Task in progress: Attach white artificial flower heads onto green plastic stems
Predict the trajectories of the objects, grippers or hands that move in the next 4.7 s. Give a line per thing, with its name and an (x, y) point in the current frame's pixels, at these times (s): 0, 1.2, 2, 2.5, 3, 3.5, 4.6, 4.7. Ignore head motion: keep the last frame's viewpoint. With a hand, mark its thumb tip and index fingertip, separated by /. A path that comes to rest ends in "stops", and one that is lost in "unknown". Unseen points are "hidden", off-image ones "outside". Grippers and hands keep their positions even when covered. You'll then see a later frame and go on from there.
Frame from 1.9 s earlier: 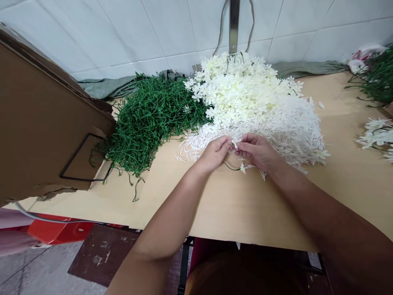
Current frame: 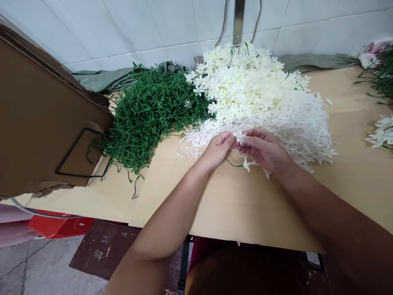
green forked stem with white blossom: (233, 164) (232, 166) (231, 160) (231, 155) (229, 153) (232, 155) (230, 162) (228, 161)
left hand: (241, 132)/(235, 145) (240, 132)/(234, 147) (247, 140)/(239, 139) (235, 136)/(233, 138) (233, 138)/(233, 140) (236, 141)/(235, 142) (240, 136)/(237, 140) (237, 132)/(236, 138)

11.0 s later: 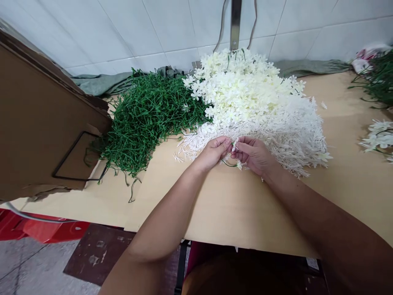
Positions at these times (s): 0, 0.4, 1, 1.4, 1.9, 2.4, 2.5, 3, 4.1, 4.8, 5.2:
left hand: (236, 139)/(229, 151) (237, 139)/(229, 151) (239, 138)/(230, 151) (242, 141)/(230, 153) (240, 141)/(229, 153) (237, 139)/(228, 151) (239, 141)/(228, 152) (242, 140)/(233, 152) (232, 146)/(230, 156) (226, 144)/(229, 148) (219, 146)/(223, 145)
right hand: (233, 145)/(237, 146) (235, 145)/(239, 147) (234, 145)/(237, 147) (234, 148)/(239, 149) (232, 147)/(237, 148) (230, 148)/(238, 148) (227, 150)/(237, 149) (233, 150)/(240, 147) (277, 135)/(278, 127) (268, 118)/(261, 118) (192, 127)/(189, 128)

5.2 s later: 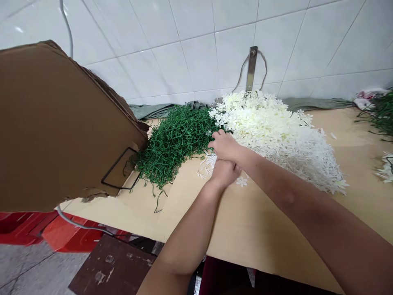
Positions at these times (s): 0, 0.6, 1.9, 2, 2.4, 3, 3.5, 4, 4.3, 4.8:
green forked plastic stem: hidden hidden (227, 167) (247, 186) (243, 196) (229, 176) stops
white artificial flower head: hidden hidden hidden hidden hidden hidden hidden (227, 152) (230, 155) (237, 154)
left hand: (239, 166)/(242, 165) (236, 158)/(238, 158) (238, 163)/(239, 160) (245, 186)/(249, 182) (246, 195)/(246, 194) (221, 153)/(223, 151) (227, 153)/(227, 152) (227, 150)/(226, 151) (232, 153)/(230, 151) (241, 152)/(235, 153)
right hand: (217, 149)/(213, 149) (220, 127)/(214, 127) (241, 184)/(238, 184) (246, 178)/(244, 179) (237, 163)/(233, 164) (240, 155)/(238, 155) (236, 153)/(233, 154) (249, 150)/(243, 151) (243, 146)/(244, 147) (237, 152)/(238, 152)

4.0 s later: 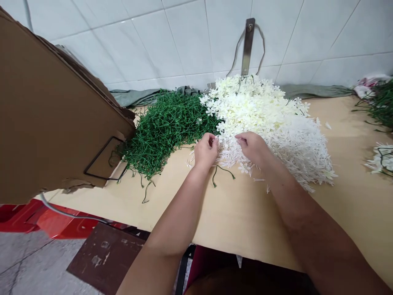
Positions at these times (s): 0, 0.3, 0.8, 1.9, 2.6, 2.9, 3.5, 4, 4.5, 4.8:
green forked plastic stem: (218, 166) (218, 166) (218, 166) (218, 166) (218, 166) (218, 166) (223, 172) (224, 168) (225, 169) (226, 171)
white artificial flower head: (217, 143) (220, 145) (226, 145) (224, 145) (225, 146) (226, 146) (247, 165) stops
left hand: (216, 140)/(216, 141) (222, 143)/(219, 141) (230, 142)/(224, 143) (227, 143)/(223, 139) (225, 146)/(223, 147) (224, 149)/(222, 151) (231, 177)/(235, 175) (236, 160)/(235, 158) (246, 160)/(240, 159) (246, 160)/(241, 160)
right hand: (239, 140)/(233, 141) (231, 136)/(233, 137) (226, 142)/(227, 142) (226, 146)/(226, 146) (223, 142)/(229, 143) (219, 147)/(226, 142) (243, 159)/(249, 160) (246, 155)/(252, 156) (245, 157)/(249, 159) (247, 158)/(249, 161)

